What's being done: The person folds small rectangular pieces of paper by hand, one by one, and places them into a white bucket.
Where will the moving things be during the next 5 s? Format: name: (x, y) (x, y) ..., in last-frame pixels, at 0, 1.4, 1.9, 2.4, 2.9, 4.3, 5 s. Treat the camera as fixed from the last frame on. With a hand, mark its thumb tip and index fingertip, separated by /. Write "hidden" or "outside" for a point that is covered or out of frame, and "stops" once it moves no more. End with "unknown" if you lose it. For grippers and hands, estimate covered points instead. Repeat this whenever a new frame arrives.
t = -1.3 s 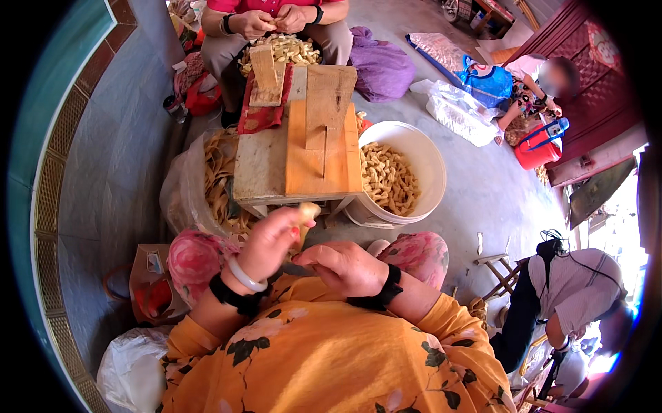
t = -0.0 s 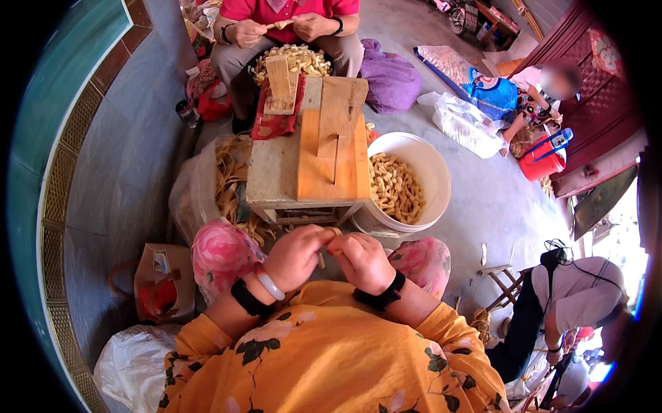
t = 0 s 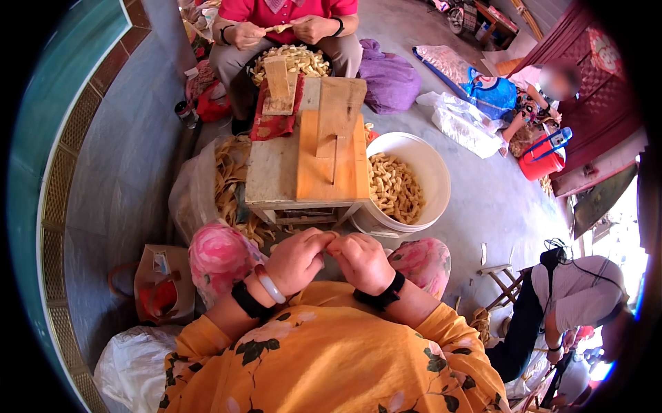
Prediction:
tan paper-like strip: (332, 234) (322, 238) (318, 237) (321, 228) (315, 181) (331, 250) (326, 235)
left hand: (317, 251)/(332, 239) (323, 243)/(326, 235) (303, 214)/(306, 215) (313, 211)/(316, 217) (310, 179)/(305, 183) (332, 258)/(334, 246) (325, 246)/(328, 239)
right hand: (334, 255)/(333, 248) (334, 248)/(334, 243) (337, 243)/(341, 249) (341, 236)/(345, 230) (373, 178)/(375, 166) (339, 240)/(337, 239) (338, 248)/(334, 230)

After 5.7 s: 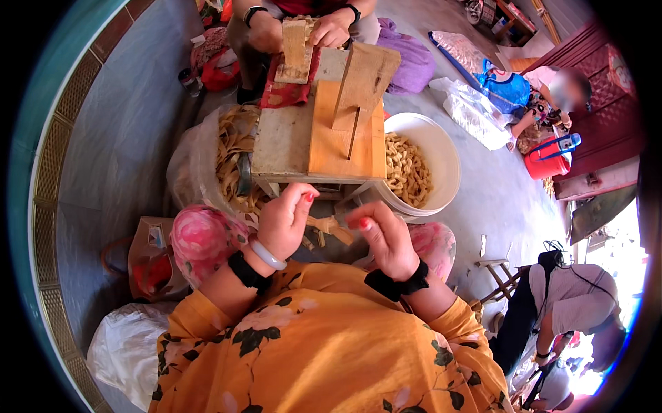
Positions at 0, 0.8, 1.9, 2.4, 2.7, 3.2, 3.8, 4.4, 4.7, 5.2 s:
tan paper-like strip: (326, 225) (339, 147) (337, 220) (331, 209) (335, 214) (342, 223) (348, 213) (329, 232) (334, 217) (347, 238)
left hand: (312, 196)/(315, 194) (330, 146)/(324, 149) (319, 222)/(315, 232) (327, 224)/(338, 208) (327, 249)/(337, 240) (338, 225)/(341, 215) (337, 222)/(343, 215) (326, 207)/(329, 197) (324, 222)/(344, 214) (342, 227)/(345, 235)
right hand: (351, 222)/(355, 223) (370, 155)/(370, 148) (366, 219)/(362, 208) (330, 250)/(327, 244) (340, 247)/(338, 238) (345, 235)/(345, 218) (347, 227)/(350, 228) (343, 248)/(346, 239) (361, 225)/(361, 212) (355, 245)/(349, 216)

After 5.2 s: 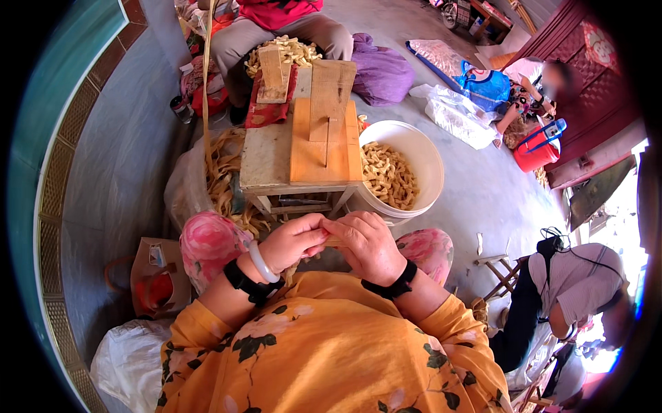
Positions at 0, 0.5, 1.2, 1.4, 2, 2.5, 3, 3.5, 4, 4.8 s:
tan paper-like strip: (331, 241) (320, 232) (329, 258) (335, 245) (325, 227) (322, 226) (321, 243) (322, 249) (333, 249) (319, 216)
left hand: (326, 231)/(330, 238) (305, 232)/(305, 240) (327, 257)/(328, 248) (330, 245)/(332, 231) (327, 234)/(326, 218) (326, 237)/(326, 231) (312, 221)/(321, 223) (320, 242)/(321, 239) (319, 259)/(317, 251) (308, 202)/(314, 198)
right hand: (340, 247)/(330, 218) (347, 225)/(345, 218) (331, 248)/(330, 245) (343, 229)/(339, 229) (337, 231)/(333, 213) (334, 239)/(334, 234) (334, 249)/(341, 267) (334, 259)/(335, 253) (353, 256)/(353, 252) (365, 197)/(365, 184)

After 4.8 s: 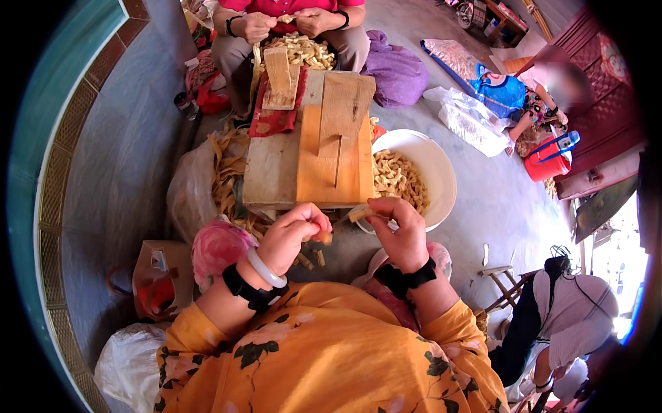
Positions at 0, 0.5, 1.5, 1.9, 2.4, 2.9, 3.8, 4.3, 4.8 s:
tan paper-like strip: (325, 236) (331, 240) (346, 246) (353, 258) (362, 272) (370, 285) hidden hidden hidden
left hand: (314, 221)/(320, 217) (347, 278)/(349, 266) (336, 264)/(344, 233) (343, 278)/(351, 265) (351, 301)/(345, 293) (356, 292)/(360, 290) (285, 260)/(289, 260) (349, 271)/(348, 265) (346, 320)/(338, 328)
right hand: (374, 218)/(375, 204) (356, 273)/(363, 272) (349, 268)/(350, 260) (355, 273)/(362, 265) (358, 300)/(360, 304) (392, 284)/(386, 299) (390, 200)/(387, 200) (366, 275)/(364, 257) (353, 326)/(355, 315)

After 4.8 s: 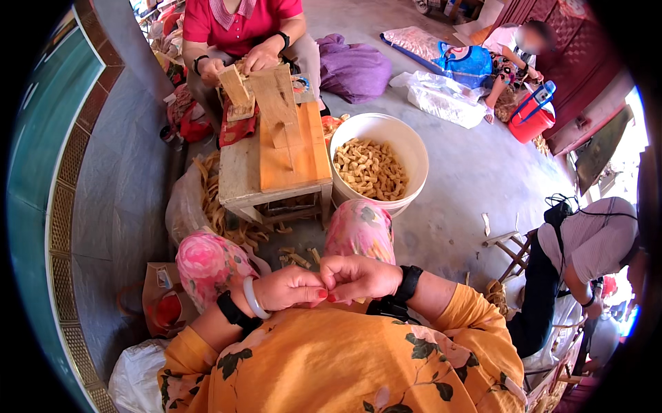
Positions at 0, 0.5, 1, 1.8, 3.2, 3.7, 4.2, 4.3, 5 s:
small folded tan piece: (322, 247) (319, 251) (331, 273) hidden hidden hidden hidden hidden hidden
small folded tan piece: hidden hidden hidden hidden hidden (324, 233) (310, 207) (308, 201) (298, 169)
left hand: (322, 295)/(319, 306) (319, 255)/(326, 224) (334, 285)/(340, 277) (243, 255)/(252, 247) (325, 279)/(312, 269) (306, 238)/(312, 238) (301, 206)/(304, 204) (299, 201)/(302, 198) (290, 172)/(291, 166)
right hand: (331, 300)/(331, 289) (334, 242)/(333, 241) (342, 273)/(344, 285) (398, 193)/(395, 194) (322, 275)/(330, 268) (344, 233)/(337, 253) (322, 212)/(318, 203) (319, 204)/(314, 195) (307, 170)/(307, 163)

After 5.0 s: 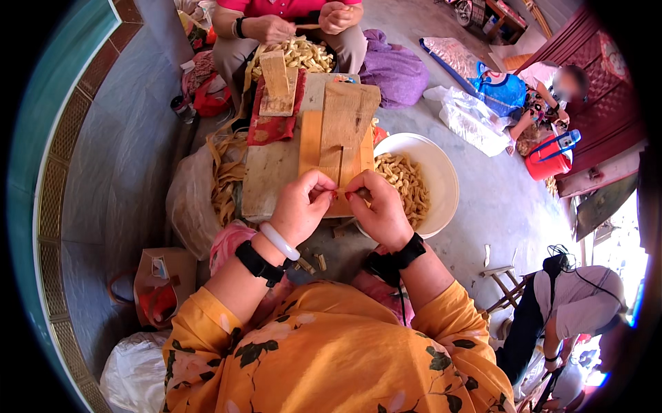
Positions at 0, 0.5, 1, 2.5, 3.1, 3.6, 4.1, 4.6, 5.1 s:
long tan paper-like strip: hidden hidden hidden hidden (190, 172) (216, 204) (189, 182) (286, 279) (268, 272)
left hand: (330, 194)/(332, 187) (332, 191)/(331, 188) (313, 228)/(314, 227) (237, 220)/(220, 200) (183, 171)/(182, 160) (199, 193)/(191, 184) (193, 187)/(204, 186) (228, 221)/(231, 227) (276, 260)/(293, 265)
right hand: (352, 197)/(353, 189) (353, 197)/(352, 190) (424, 208)/(421, 199) (437, 244)/(437, 238) (429, 240)/(427, 237) (424, 242)/(421, 239) (393, 266)/(388, 256) (351, 314)/(347, 318) (358, 279)/(349, 252)

